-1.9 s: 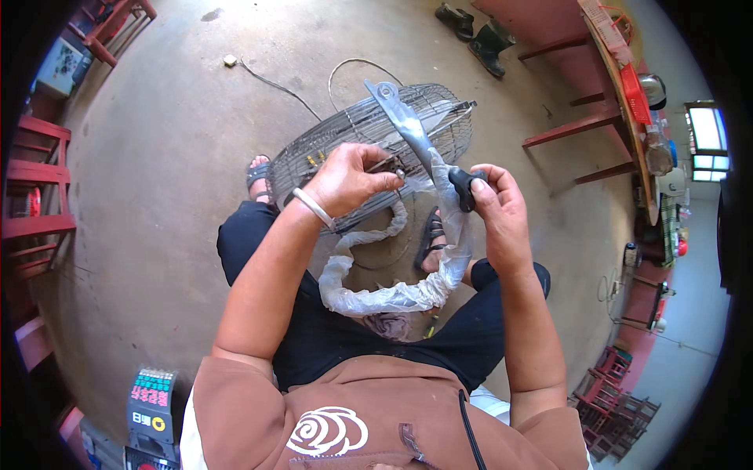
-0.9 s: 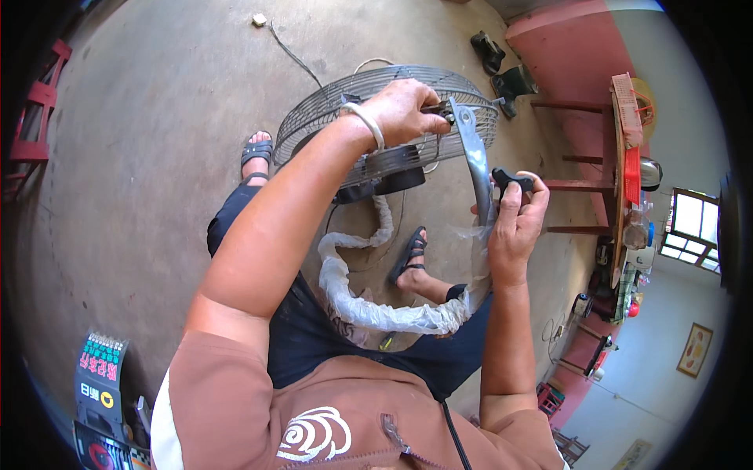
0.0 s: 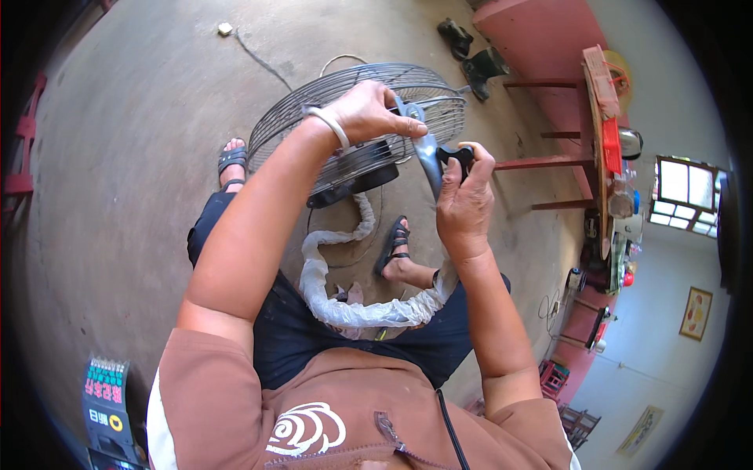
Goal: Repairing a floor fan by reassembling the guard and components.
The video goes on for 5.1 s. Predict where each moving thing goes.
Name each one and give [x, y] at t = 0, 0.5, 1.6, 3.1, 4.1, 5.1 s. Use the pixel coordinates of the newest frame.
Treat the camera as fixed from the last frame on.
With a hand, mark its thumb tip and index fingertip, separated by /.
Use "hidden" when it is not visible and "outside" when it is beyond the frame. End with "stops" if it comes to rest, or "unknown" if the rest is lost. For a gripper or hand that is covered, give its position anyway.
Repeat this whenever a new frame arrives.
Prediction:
floor fan head with wire guard: [356, 127] [344, 126] [327, 126] [337, 143] [355, 152] [366, 114]
black plastic star knob: [456, 160] [430, 120] [423, 111] [429, 103] [406, 117] hidden
left hand: [417, 136]/[394, 132] [412, 144]/[398, 132] [423, 141]/[397, 132] [409, 66]/[409, 120] [386, 41]/[401, 115] [403, 137]/[386, 130]
right hand: [453, 162]/[470, 146] [441, 114]/[437, 102] [417, 122]/[432, 109] [412, 121]/[469, 117] [420, 116]/[426, 89] [400, 162]/[424, 147]

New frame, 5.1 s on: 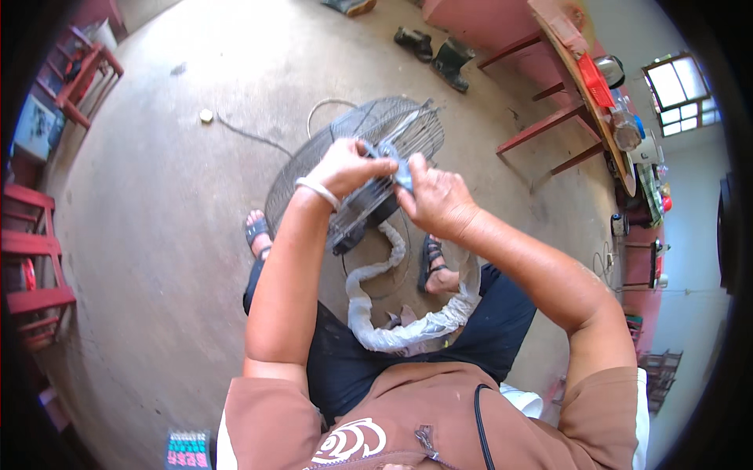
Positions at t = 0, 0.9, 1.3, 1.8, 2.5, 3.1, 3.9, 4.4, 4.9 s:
floor fan head with wire guard: [353, 159] [419, 191] [428, 175] [380, 180] [379, 195] [359, 193] [396, 197] [402, 188] [405, 187]
plastic-wrapped tubular fan stand: [418, 333] [485, 359] [484, 341] [470, 349] [491, 340] [448, 350] [441, 339] [442, 343] [447, 336]
black plastic star knob: hidden hidden hidden hidden [295, 356] [253, 333] [436, 153] [430, 164] [441, 163]
left hand: [392, 167]/[376, 165] [459, 249]/[445, 240] [465, 237]/[448, 226] [436, 235]/[421, 224] [295, 360]/[289, 367] [254, 337]/[248, 332] [430, 155]/[423, 152] stops
right hand: [398, 189]/[415, 168] [462, 269]/[455, 213] [465, 257]/[457, 210] [450, 250]/[444, 204] [504, 202]/[481, 144] [461, 207]/[452, 153] [423, 196]/[421, 167] [420, 196]/[420, 149] [432, 176]/[434, 158]

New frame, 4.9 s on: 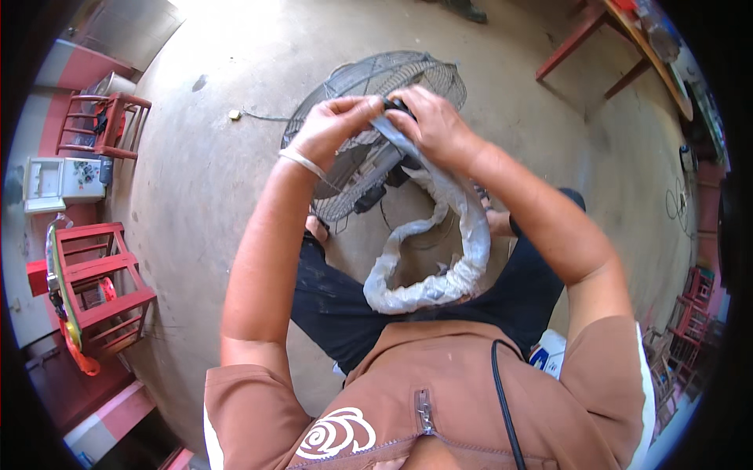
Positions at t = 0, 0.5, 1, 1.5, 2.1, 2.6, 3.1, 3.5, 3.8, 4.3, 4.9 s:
floor fan head with wire guard: [365, 141] [349, 120] [360, 132] [354, 142] [344, 154] [345, 160] [347, 160] [345, 155] [350, 160] [348, 180] [341, 185]
plastic-wrapped tubular fan stand: [435, 290] [434, 295] [452, 314] [457, 305] [458, 305] [466, 301] [466, 301] [464, 303] [455, 325] [459, 335] [463, 333]
black plastic star knob: [398, 107] [402, 112] [422, 143] [438, 126] [411, 127] [417, 106] [432, 121] [436, 115] [449, 150] [418, 173] [417, 171]
left hand: [377, 109]/[379, 107] [390, 122]/[376, 116] [414, 159]/[402, 161] [429, 147]/[407, 152] [438, 140]/[413, 141] [443, 145]/[417, 132] [442, 147]/[419, 127] [437, 139]/[413, 137] [423, 171]/[403, 166] [429, 191]/[412, 183] [440, 190]/[415, 179]
right hand: [387, 123]/[391, 104] [400, 121]/[402, 105] [426, 147]/[426, 130] [447, 114]/[440, 115] [430, 130]/[401, 103] [415, 129]/[451, 102] [418, 107]/[415, 76] [441, 132]/[435, 99] [450, 159]/[452, 129] [427, 182]/[414, 159] [411, 168]/[413, 142]

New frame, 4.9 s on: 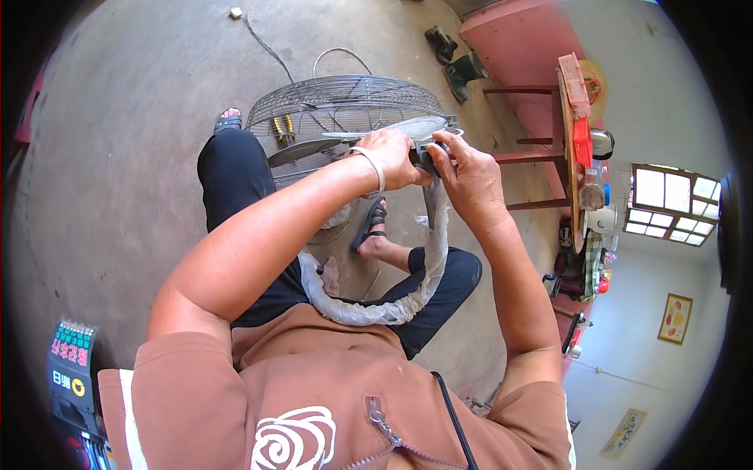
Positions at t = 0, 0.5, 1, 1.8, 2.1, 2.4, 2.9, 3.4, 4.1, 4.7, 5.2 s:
floor fan head with wire guard: [341, 127] [342, 126] [340, 125] [336, 127] [338, 125] [338, 126] [334, 123] [336, 121] [347, 121] [401, 154] [408, 145]
plastic-wrapped tubular fan stand: [382, 314] [381, 314] [382, 313] [385, 312] [385, 313] [382, 312] [383, 309] [383, 308] [373, 308] [421, 320] [398, 301]
left hand: [428, 183]/[403, 165] [426, 182]/[404, 164] [427, 184]/[406, 164] [429, 183]/[409, 165] [428, 183]/[407, 162] [427, 182]/[406, 161] [422, 175]/[402, 159] [425, 175]/[400, 159] [422, 175]/[400, 156] [453, 167]/[433, 156] [422, 166]/[409, 157]
right hand: [432, 153]/[441, 138] [424, 160]/[456, 167] [443, 172]/[435, 134] [444, 152]/[445, 119] [446, 170]/[458, 135] [438, 166]/[456, 146] [450, 147]/[463, 141] [433, 155]/[437, 120] [432, 198]/[443, 175] [442, 196]/[452, 196] [411, 194]/[423, 193]

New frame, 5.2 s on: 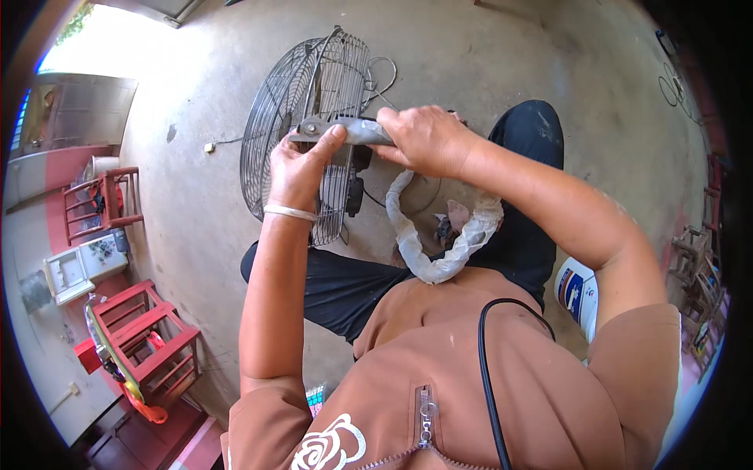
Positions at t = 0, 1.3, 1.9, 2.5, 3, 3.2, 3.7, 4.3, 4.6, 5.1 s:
floor fan head with wire guard: [312, 135] [313, 121] [308, 93] [317, 59] [297, 88] stops
plastic-wrapped tubular fan stand: [456, 256] [431, 205] [389, 136] [417, 176] [427, 205] stops
black plastic star knob: hidden hidden [432, 224] [398, 147] [327, 21] [328, 38] [326, 37] [341, 33] [330, 38] [334, 36]
left hand: [343, 129]/[334, 131] [361, 25]/[363, 34] [289, 43]/[297, 50] [352, 48]/[343, 60] [360, 44]/[351, 58] [364, 48]/[354, 59] [364, 49]/[351, 59] [370, 47]/[360, 53] [367, 50]/[355, 58] [367, 53]/[352, 59]
right hand: [378, 147]/[393, 128] [462, 154]/[463, 161] [431, 200]/[438, 191] [448, 117]/[453, 113] [348, 26]/[343, 15] [351, 39]/[346, 32] [346, 38]/[348, 30] [349, 21]/[354, 23] [350, 38]/[318, 26] [356, 37]/[327, 23]

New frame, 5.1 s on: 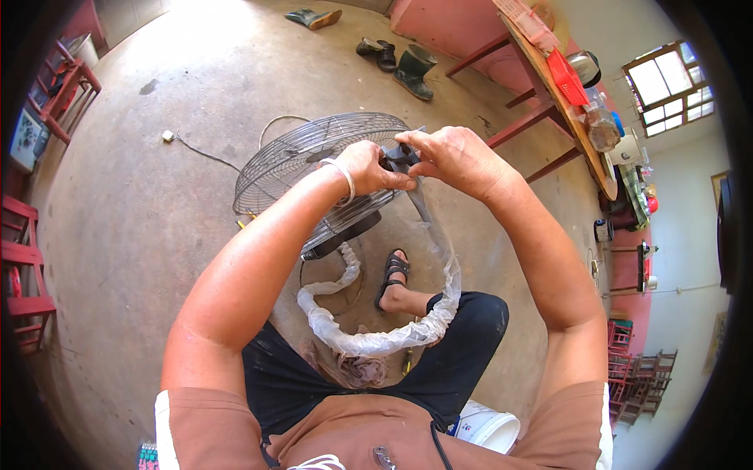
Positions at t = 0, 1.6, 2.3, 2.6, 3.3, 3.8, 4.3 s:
right hand: [418, 172]/[406, 142] [401, 162]/[424, 165] [389, 140]/[416, 141] [408, 151]/[400, 130] [401, 157]/[433, 160] [419, 163]/[424, 146] [399, 159]/[435, 160]

